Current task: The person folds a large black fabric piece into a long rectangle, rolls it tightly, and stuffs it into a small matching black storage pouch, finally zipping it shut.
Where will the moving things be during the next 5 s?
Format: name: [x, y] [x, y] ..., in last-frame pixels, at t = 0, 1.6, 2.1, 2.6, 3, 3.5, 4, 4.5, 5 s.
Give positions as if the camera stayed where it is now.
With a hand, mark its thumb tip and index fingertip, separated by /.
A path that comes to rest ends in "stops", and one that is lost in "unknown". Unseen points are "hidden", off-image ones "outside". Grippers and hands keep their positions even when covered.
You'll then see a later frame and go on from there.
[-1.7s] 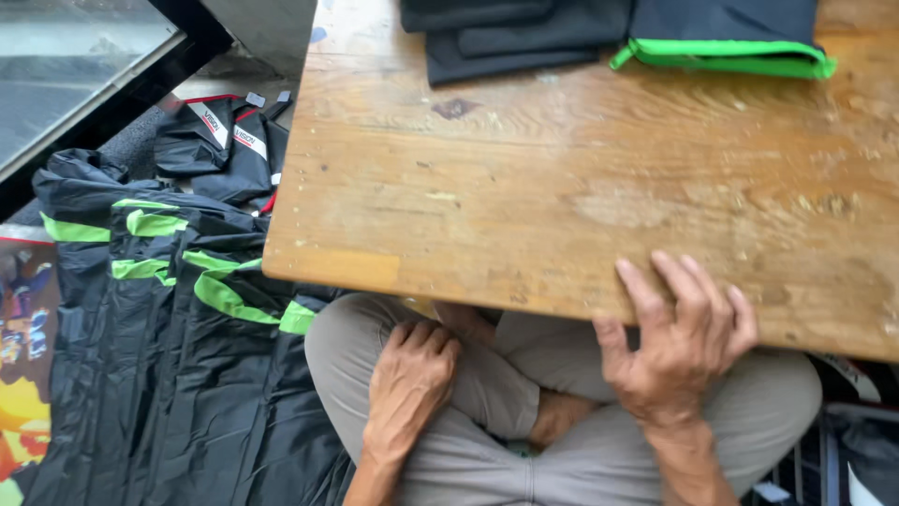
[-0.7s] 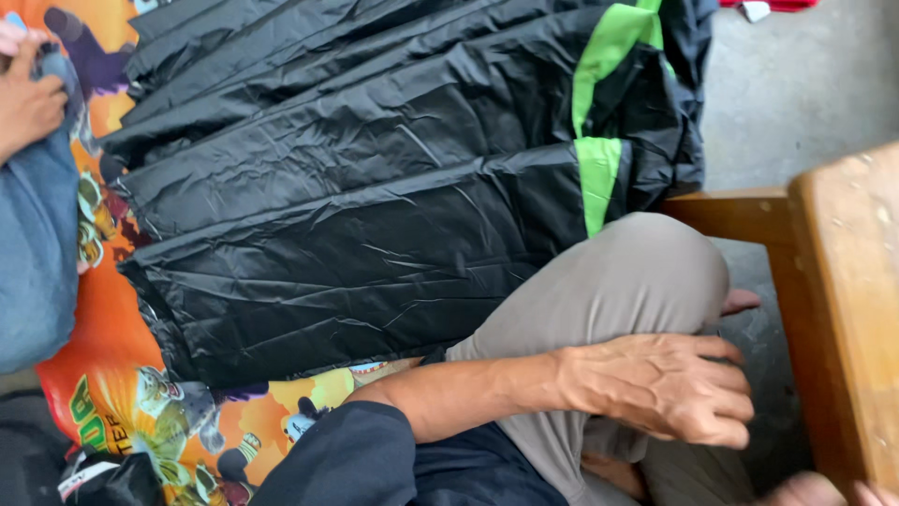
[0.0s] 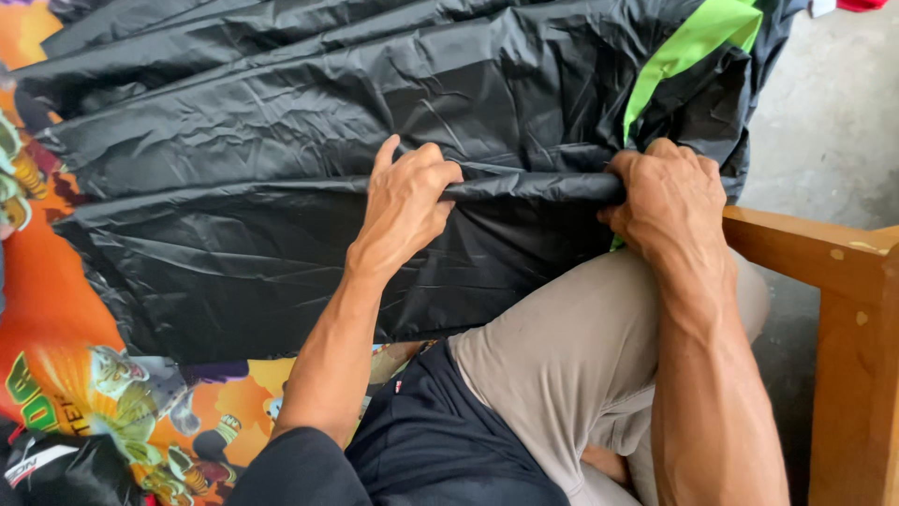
black fabric piece with green stripe: [407, 260] [527, 281] [874, 413] outside outside outside outside outside outside
left hand: [451, 207]/[454, 190] [478, 208]/[475, 208] [805, 184]/[779, 195] unknown

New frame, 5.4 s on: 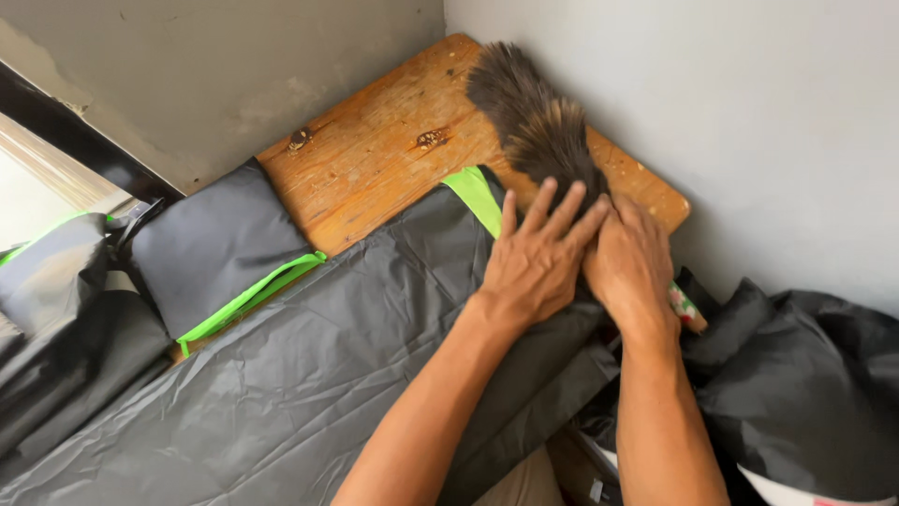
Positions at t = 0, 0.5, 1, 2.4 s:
black fabric piece with green stripe: [260, 408] [242, 414] [235, 453] [238, 467]
brown feather duster: [555, 148] [560, 149] [392, 324] [429, 349]
left hand: [578, 259]/[604, 210] [559, 218]/[565, 186] [366, 365]/[344, 313] [446, 494]/[420, 401]
right hand: [589, 235]/[602, 204] [610, 218]/[616, 199] [510, 441]/[458, 387] [515, 491]/[483, 407]

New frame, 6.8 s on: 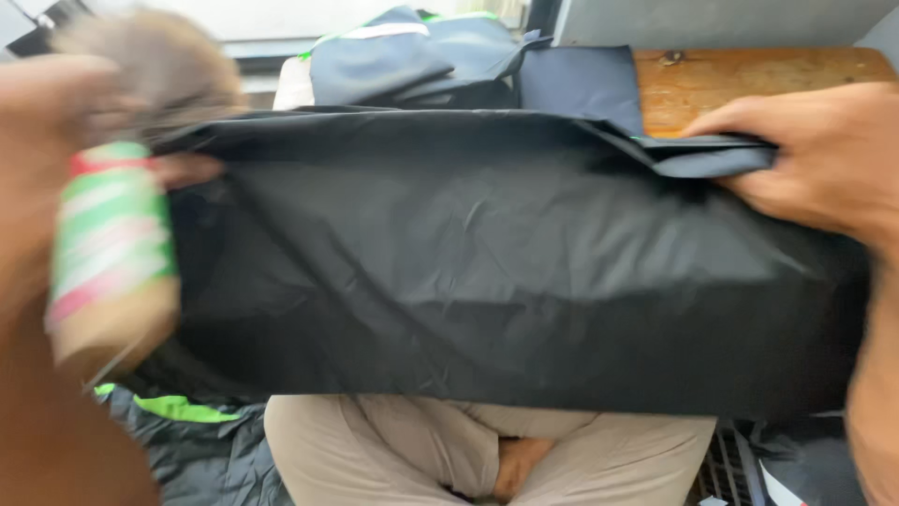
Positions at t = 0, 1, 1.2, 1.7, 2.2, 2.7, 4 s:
black fabric piece with green stripe: [478, 260] [458, 245] [465, 240] [448, 231] [452, 229] [456, 231] hidden
brown feather duster: [133, 119] [649, 235] [624, 250] [568, 285] [590, 295] [601, 292] [334, 251]
left hand: [219, 179]/[188, 155] [528, 279]/[514, 223] [512, 310]/[507, 256] [519, 291]/[501, 244] [522, 297]/[511, 246] [526, 287]/[505, 233] [359, 335]/[357, 292]
right hand: [724, 173]/[691, 144] [649, 411]/[654, 365] unknown

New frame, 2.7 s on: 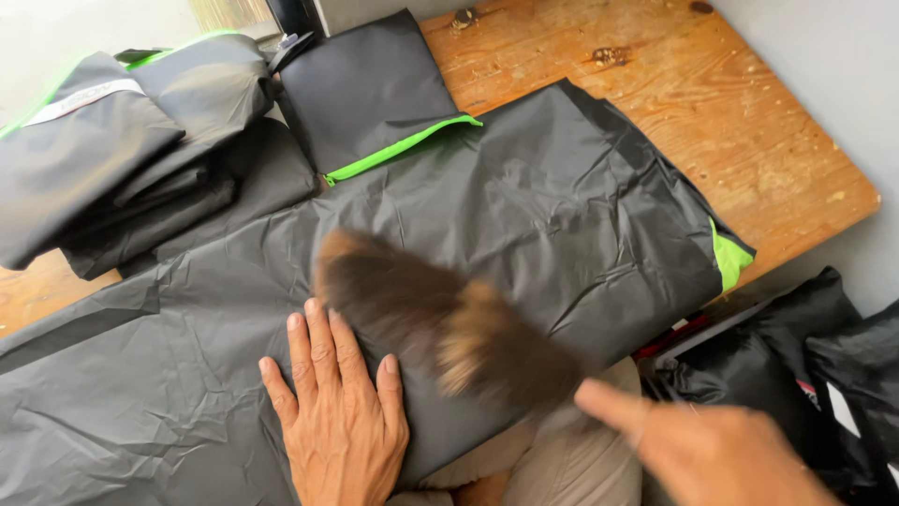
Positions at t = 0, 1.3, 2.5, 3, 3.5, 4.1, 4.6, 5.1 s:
black fabric piece with green stripe: [281, 337] hidden hidden hidden [214, 445] [377, 301] [356, 305] [339, 309]
brown feather duster: [471, 340] [150, 428] outside outside [133, 274] [573, 188] [700, 44] [647, 47]
left hand: [388, 371]/[335, 321] outside outside outside [160, 447]/[197, 481] [503, 366]/[441, 301] unknown

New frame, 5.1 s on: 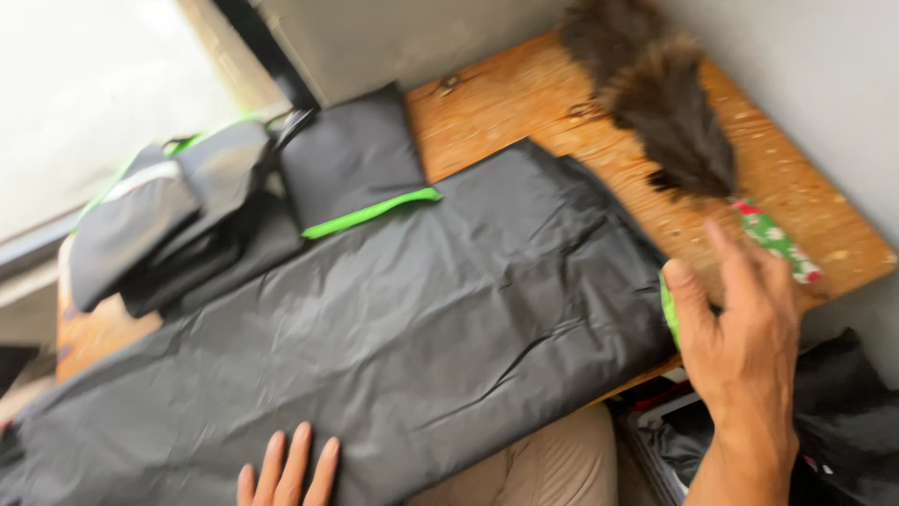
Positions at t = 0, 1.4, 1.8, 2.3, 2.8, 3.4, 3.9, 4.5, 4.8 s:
black fabric piece with green stripe: [316, 358] [295, 404] [307, 409] [311, 404] [303, 403] [276, 410] [280, 414] [298, 433] [286, 422]
left hand: [329, 493]/[334, 446] outside outside outside [171, 454]/[140, 482] [189, 464]/[169, 478] outside/[170, 491] outside [104, 475]/[125, 456]
right hand: [675, 278]/[719, 229] [584, 386]/[549, 376] [609, 386]/[579, 376] [550, 345]/[572, 345] [533, 325]/[569, 318] [499, 342]/[483, 354] [531, 403]/[479, 363] [520, 323]/[496, 305] [461, 333]/[480, 318]

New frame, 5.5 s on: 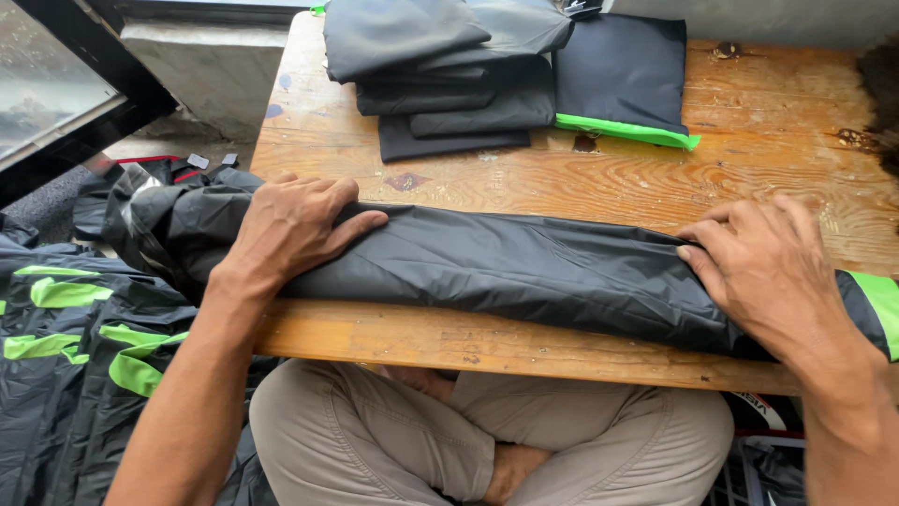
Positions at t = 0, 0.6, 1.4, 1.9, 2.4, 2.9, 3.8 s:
black fabric piece with green stripe: [499, 264] [493, 265] [534, 275] [531, 273] [520, 276] stops
left hand: [382, 225]/[338, 218] [360, 213]/[368, 179] [552, 278]/[559, 225] [558, 288]/[580, 246] [560, 289]/[584, 247] [554, 285]/[568, 235] [607, 295]/[611, 244]
right hand: [687, 260]/[690, 242] [556, 243]/[585, 237] [677, 274]/[717, 229] outside [871, 326]/outside [578, 277]/[611, 225] [727, 308]/[769, 338]

